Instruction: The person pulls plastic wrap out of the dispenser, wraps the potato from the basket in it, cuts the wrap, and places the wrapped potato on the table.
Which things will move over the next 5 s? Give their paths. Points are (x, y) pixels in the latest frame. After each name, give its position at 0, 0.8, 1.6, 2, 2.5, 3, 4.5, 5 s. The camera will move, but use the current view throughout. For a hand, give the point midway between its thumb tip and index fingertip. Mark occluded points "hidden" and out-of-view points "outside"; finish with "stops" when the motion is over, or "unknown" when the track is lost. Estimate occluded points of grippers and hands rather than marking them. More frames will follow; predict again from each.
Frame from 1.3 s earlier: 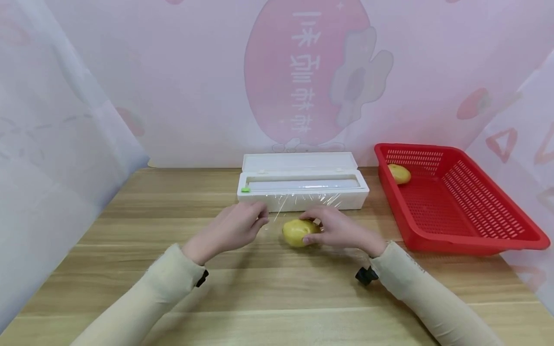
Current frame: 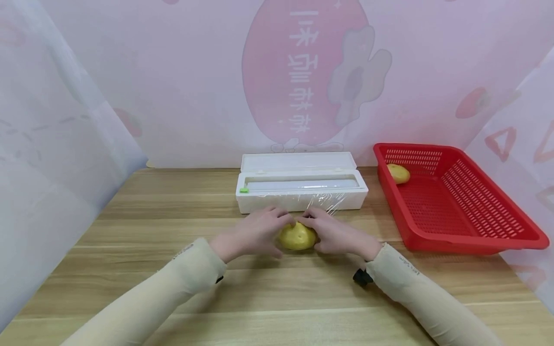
yellow potato: (297, 235) (299, 234) (299, 223) (299, 220) (301, 218) (301, 217) (299, 210) (300, 211)
clear plastic wrap sheet: (303, 216) (303, 216) (303, 210) (301, 210) (303, 209) (302, 208) stops
left hand: (279, 239) (283, 232) (284, 224) (285, 218) (291, 219) (291, 216) (287, 214) (284, 210)
right hand: (295, 231) (295, 233) (294, 228) (293, 220) (294, 218) (296, 213) stops

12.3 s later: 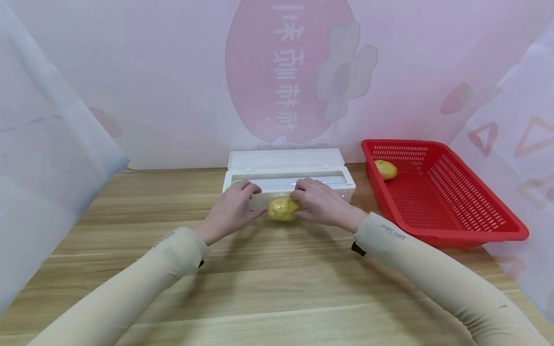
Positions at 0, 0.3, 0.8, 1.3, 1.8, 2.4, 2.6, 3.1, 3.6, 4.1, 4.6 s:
left hand: (253, 200) (238, 190) (234, 190) (233, 193) stops
right hand: (282, 207) (277, 203) (260, 189) (237, 185) (227, 186) (224, 188) (222, 188) (221, 189) (219, 191) (224, 192) (230, 192)

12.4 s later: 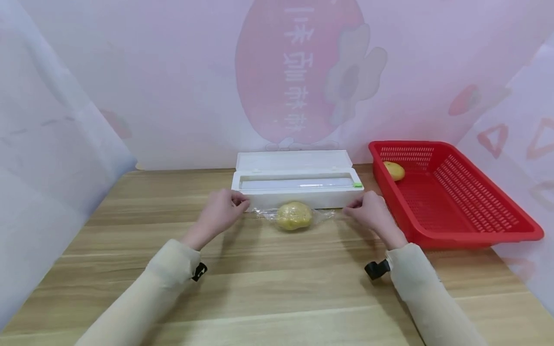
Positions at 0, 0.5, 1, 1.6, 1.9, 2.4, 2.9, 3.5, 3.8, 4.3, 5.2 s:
yellow potato: (294, 215) (294, 216) (296, 222) (296, 229) stops
clear plastic wrap sheet: (294, 214) (294, 216) (300, 229) (298, 239) (298, 241) (299, 239) (299, 239) (297, 239) (296, 241) (298, 241) (305, 239)
left hand: (244, 206) (271, 217) (285, 222) (286, 229) (287, 229) (287, 228) (287, 228) (285, 227) (284, 228) (285, 229) (277, 243)
right hand: (332, 211) (295, 207) (287, 216) (290, 235) (292, 240) (292, 240) (292, 240) (292, 238) (293, 231) (294, 230) (313, 248)

